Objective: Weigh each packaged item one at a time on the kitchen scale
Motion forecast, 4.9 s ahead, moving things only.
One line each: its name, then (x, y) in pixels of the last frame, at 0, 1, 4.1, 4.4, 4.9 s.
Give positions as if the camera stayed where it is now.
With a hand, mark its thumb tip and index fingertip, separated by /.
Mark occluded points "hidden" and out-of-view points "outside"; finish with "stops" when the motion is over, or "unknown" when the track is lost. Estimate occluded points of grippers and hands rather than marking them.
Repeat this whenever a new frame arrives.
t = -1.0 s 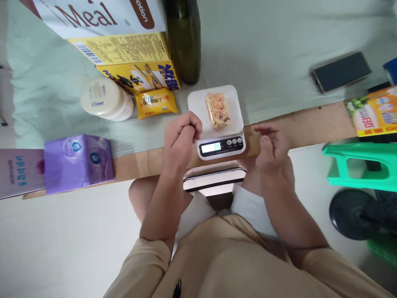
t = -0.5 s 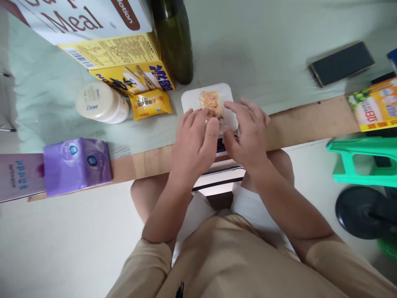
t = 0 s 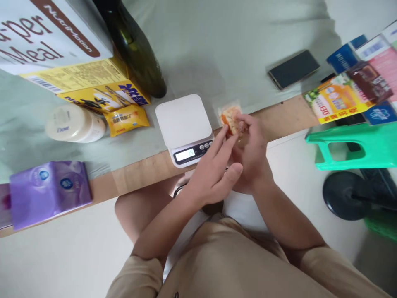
small clear-wrapped orange snack: (231, 119) (310, 108) (308, 114) stops
purple tissue pack: (50, 193) (50, 193) (148, 138) (169, 116) (173, 115)
left hand: (241, 169)/(240, 134) (240, 162)/(242, 151) (107, 176)/(109, 131) (131, 128)/(147, 107) (93, 127)/(110, 133)
right hand: (228, 138)/(235, 117) (295, 127)/(297, 121) (190, 162)/(183, 123) (199, 143)/(194, 107) (254, 122)/(245, 111)

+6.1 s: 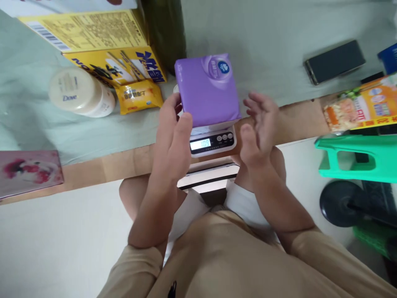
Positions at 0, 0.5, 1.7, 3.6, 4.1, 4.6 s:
purple tissue pack: (207, 89) (261, 97) (325, 114) stops
pink Wooden Glass box: (30, 172) (30, 172) (30, 172) (34, 121) (126, 98) (211, 76)
right hand: (244, 127)/(251, 96) (287, 134)/(289, 95) (334, 153)/(334, 141) (87, 188)/(42, 134) unknown

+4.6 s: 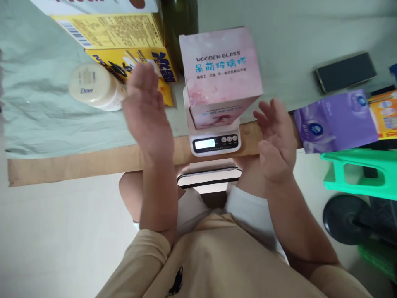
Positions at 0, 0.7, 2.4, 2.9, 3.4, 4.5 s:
pink Wooden Glass box: (221, 77) (221, 77) hidden hidden (330, 59) (330, 59)
yellow soap packet: (166, 94) (166, 94) (166, 94) (166, 94) (166, 94) (148, 99)
right hand: (257, 145)/(272, 106) (271, 159)/(267, 141) unknown

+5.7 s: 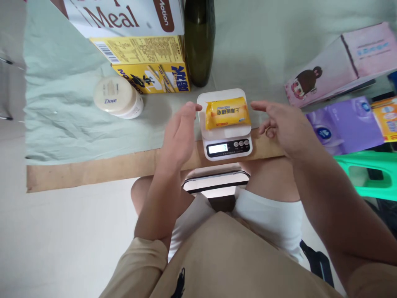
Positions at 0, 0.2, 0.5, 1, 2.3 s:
left hand: (188, 101)/(203, 109) (189, 99)/(196, 113) (194, 112)/(192, 123) (201, 110)/(207, 117) (208, 106)/(205, 124)
right hand: (263, 102)/(249, 106) (295, 106)/(276, 111) (294, 118)/(273, 121) (296, 120)/(271, 123) (249, 115)/(248, 103)

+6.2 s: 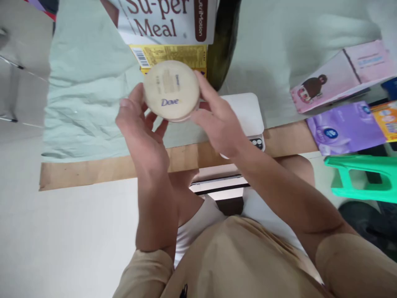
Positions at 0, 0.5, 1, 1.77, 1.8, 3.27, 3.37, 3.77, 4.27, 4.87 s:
cream Dove jar: (172, 91) (252, 99) (258, 100) (258, 100) (258, 100) (293, 111) (315, 122) (322, 134) (317, 133) (318, 131)
left hand: (113, 94)/(146, 82) (223, 97)/(230, 92) (214, 96)/(218, 96) (210, 90)/(214, 120) (209, 86)/(215, 119) (282, 122)/(273, 106) (310, 135)/(297, 117) (332, 137)/(310, 122) (314, 146)/(299, 143) (326, 144)/(313, 141)

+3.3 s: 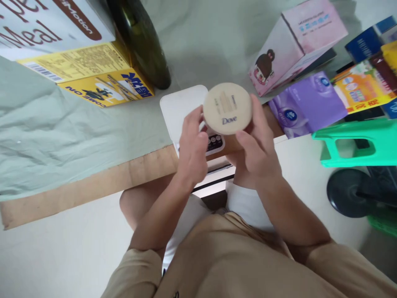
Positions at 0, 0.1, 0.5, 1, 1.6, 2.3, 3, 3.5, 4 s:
cream Dove jar: (227, 110) (255, 118) (277, 124) (273, 123) (275, 120) stops
white Su-per Meal box: (53, 25) (53, 25) (53, 25) (53, 25) (53, 25) (53, 25) (58, 7) (72, 65) (171, 110)
left hand: (204, 131)/(211, 105) (237, 141)/(240, 112) (272, 133)/(264, 112) (263, 142)/(256, 136) (270, 140)/(267, 133) outside outside unknown
right hand: (236, 133)/(244, 95) (262, 142)/(272, 105) (278, 146)/(293, 119) (266, 156)/(270, 146) (266, 156)/(269, 148) (164, 111)/(155, 83) (72, 75)/(54, 26) (98, 138)/(74, 76) (223, 167)/(217, 134)

